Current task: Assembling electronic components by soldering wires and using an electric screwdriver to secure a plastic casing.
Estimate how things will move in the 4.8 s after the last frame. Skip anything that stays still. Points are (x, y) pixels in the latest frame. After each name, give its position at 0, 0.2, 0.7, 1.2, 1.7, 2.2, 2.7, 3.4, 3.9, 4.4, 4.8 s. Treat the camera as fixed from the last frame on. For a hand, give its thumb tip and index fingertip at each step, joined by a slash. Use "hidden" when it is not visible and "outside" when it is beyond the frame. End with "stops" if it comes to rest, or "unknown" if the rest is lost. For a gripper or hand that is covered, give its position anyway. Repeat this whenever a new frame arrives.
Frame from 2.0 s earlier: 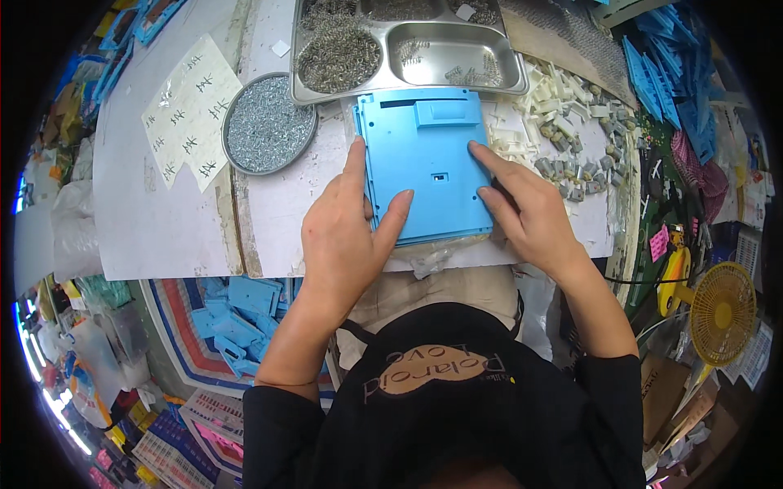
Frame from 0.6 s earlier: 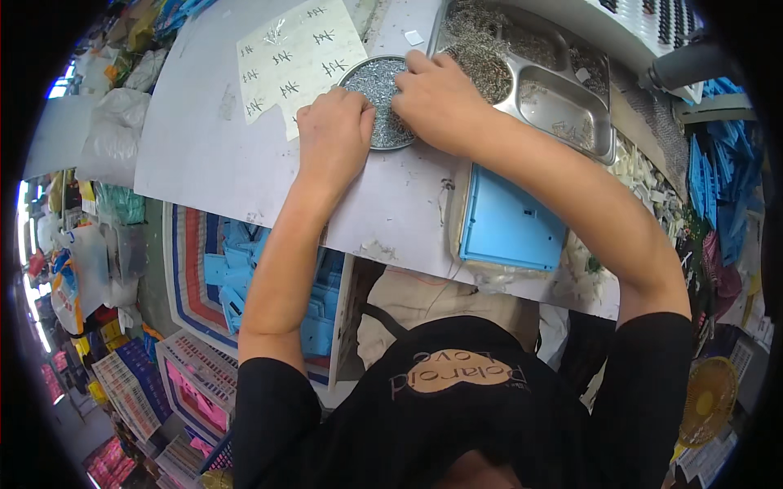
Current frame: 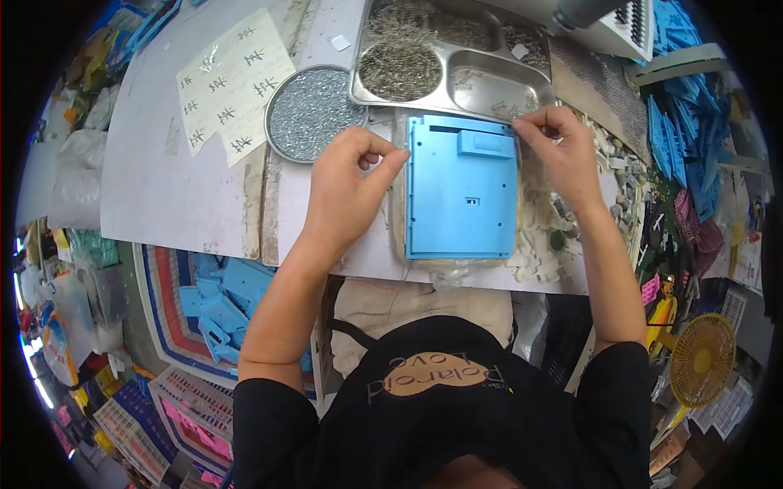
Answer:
gray electric screwdriver: (590, 10) (590, 10) (590, 10) (590, 10) (590, 10) hidden hidden hidden hidden (535, 58) (666, 215)
left hand: (398, 156)/(387, 161) (394, 142)/(381, 145) (417, 141)/(398, 141) (414, 149)/(385, 141) (297, 112)/(288, 114) (306, 120)/(296, 125) (307, 120)/(294, 129) (493, 236)/(501, 225) (380, 152)/(372, 128) (305, 119)/(291, 126) (451, 222)/(453, 213)
right hand: (517, 126)/(520, 126) (501, 125)/(507, 126) (499, 130)/(511, 131) (444, 95)/(445, 86) (318, 90)/(322, 83) (522, 174)/(519, 169) (501, 192)/(506, 183) (549, 209)/(552, 195) (582, 169)/(584, 157) unknown

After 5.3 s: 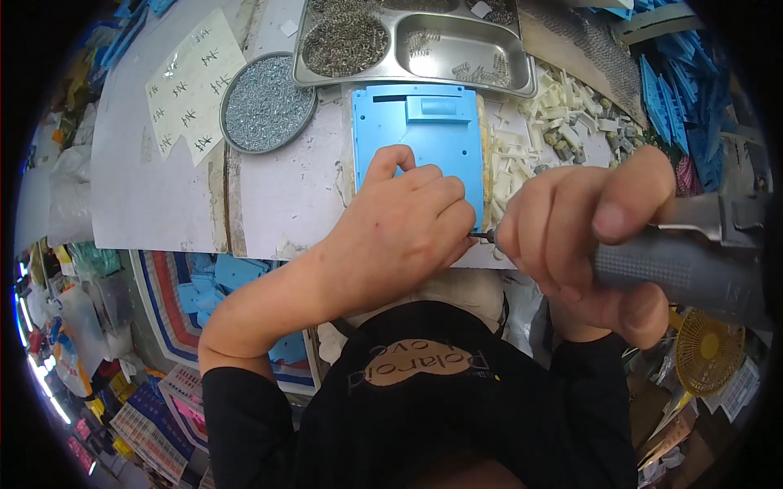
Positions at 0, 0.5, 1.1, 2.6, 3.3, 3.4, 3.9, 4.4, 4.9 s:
gray electric screwdriver: (673, 263) (667, 254) (629, 311) (618, 50) (670, 197) (665, 192) (647, 95) outside (555, 29)
left hand: (460, 239)/(452, 232) (450, 236)/(446, 235) (419, 212)/(400, 210) (422, 216)/(408, 219) (416, 198)/(417, 189) (408, 196)/(408, 188) (332, 126)/(313, 108) (281, 107)/(272, 114) (280, 113)/(274, 123)
right hand: (664, 345)/(631, 215) (623, 328)/(572, 202) (506, 293)/(523, 246) (476, 43)/(472, 34) (587, 260)/(519, 136) (573, 248)/(496, 126) (458, 26)/(375, 0) (344, 18)/(338, 22) (337, 71)/(351, 65)

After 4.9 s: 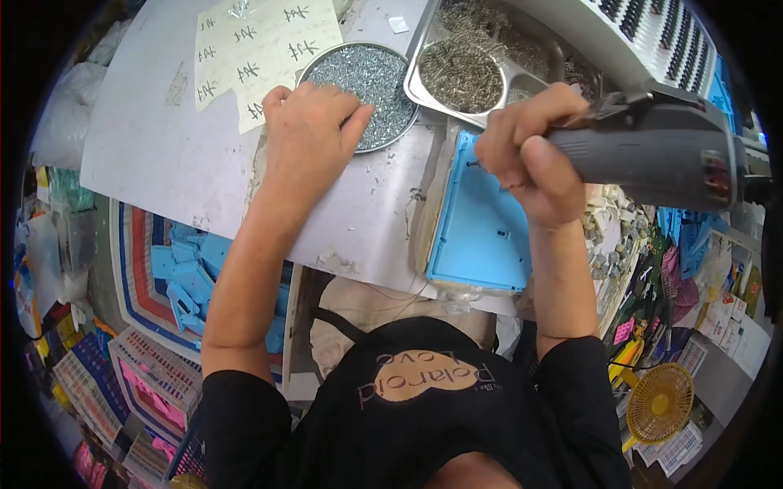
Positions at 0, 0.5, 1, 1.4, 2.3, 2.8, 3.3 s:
gray electric screwdriver: (636, 150) (676, 245) (661, 252) (608, 261) (640, 338) (557, 382) (686, 283)
left hand: (367, 112)/(354, 119) (448, 213)/(457, 203) (390, 146)/(385, 129) (368, 114)/(358, 109) (435, 268)/(437, 256) (430, 267)/(462, 243) (477, 242)/(514, 223)
right hand: (530, 148)/(530, 141) (654, 291)/(623, 206) (606, 291)/(563, 219) (451, 277)/(470, 238) (572, 387)/(557, 310) (438, 340)/(456, 316) (646, 268)/(642, 217)

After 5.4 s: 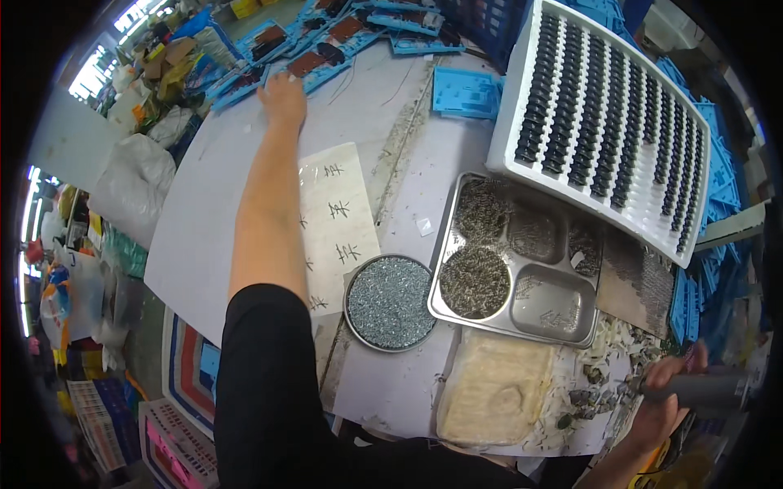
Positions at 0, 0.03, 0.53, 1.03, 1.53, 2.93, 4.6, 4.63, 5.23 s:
gray electric screwdriver: (700, 390) (693, 384) (633, 306) stops
open blue casing with circuit board: (313, 68) (314, 68) (435, 344) (494, 383) (493, 383) (487, 379) (498, 386) stops
left hand: (299, 92)/(295, 82) (304, 93)/(301, 82) (423, 427)/(421, 434) (465, 441)/(476, 436) (481, 437)/(486, 429) (435, 432)/(441, 425) (463, 409)/(469, 401) (476, 394)/(480, 386) (511, 276)/(508, 270)
right hand: (677, 387)/(701, 339) (681, 377)/(706, 339) (515, 361)/(444, 328) (538, 372)/(548, 357) (554, 385)/(552, 391) (678, 228)/(680, 218) (574, 363)/(579, 364) (575, 363)/(579, 363) (596, 411)/(602, 401)

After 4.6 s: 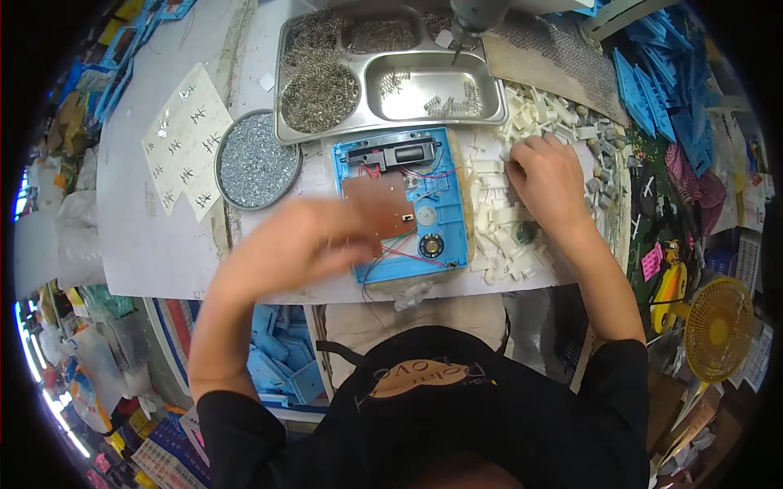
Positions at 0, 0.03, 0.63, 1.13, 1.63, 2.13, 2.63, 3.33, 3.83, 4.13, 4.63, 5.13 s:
white plastic latch piece: hidden hidden (578, 213) (507, 258) (465, 274) (516, 261) (462, 219) (443, 212) stops
small gray motor assembly: hidden hidden hidden hidden hidden hidden hidden hidden (578, 170) (566, 162) (554, 229) (583, 235)
left hand: (364, 241)/(368, 228) (365, 214)/(368, 203) (385, 90)/(380, 86) (434, 257)/(444, 246) (433, 269)/(447, 264) (433, 197)/(426, 181) (404, 210)/(400, 201) (411, 228)/(425, 214) (411, 235)/(428, 220) (444, 238)/(440, 216) (556, 193)/(528, 206) (515, 47)/(506, 38)
right hand: (513, 164)/(521, 163) (513, 162)/(520, 162) (563, 213)/(564, 196) (501, 267)/(514, 234) (473, 284)/(475, 256) (517, 284)/(494, 250) (484, 229)/(477, 208) (459, 225)/(444, 199) (568, 172)/(571, 162) (563, 170)/(572, 154) (563, 245)/(573, 232) (578, 260)/(591, 246)

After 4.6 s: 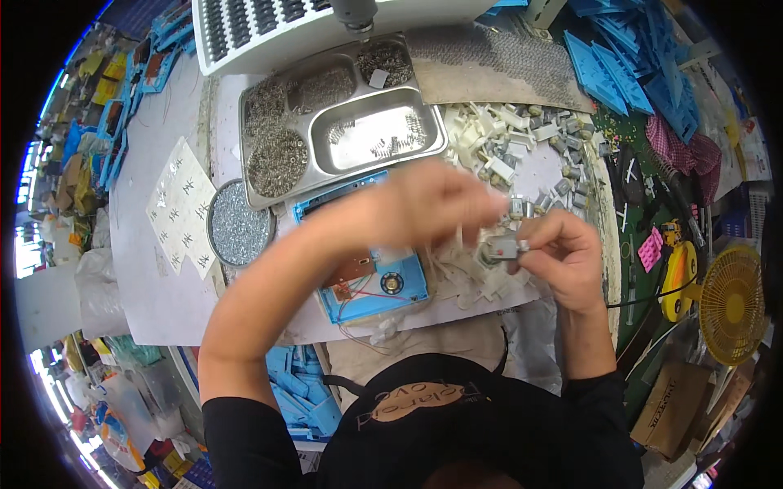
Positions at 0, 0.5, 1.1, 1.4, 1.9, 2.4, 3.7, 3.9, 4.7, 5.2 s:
small gray motor assembly: (504, 248) (548, 245) (499, 251) (496, 252) (427, 289) (421, 295) (474, 230) (459, 202) (393, 218) (442, 212)
left hand: (500, 210)/(481, 228) (451, 62)/(441, 55) (423, 279)/(425, 265) (399, 317)/(401, 306) (416, 315)/(399, 284) (402, 309)/(394, 300) (388, 232)/(379, 216) (385, 228)/(382, 217) (342, 254)/(336, 250) (381, 239)/(367, 226)
right hand: (517, 263)/(526, 247) (545, 274)/(559, 255) (509, 260)/(493, 237) (503, 255)/(486, 237) (432, 311)/(417, 269) (424, 307)/(413, 262) (481, 247)/(474, 221) (466, 221)/(458, 193) (408, 221)/(400, 204) (456, 224)/(446, 201)

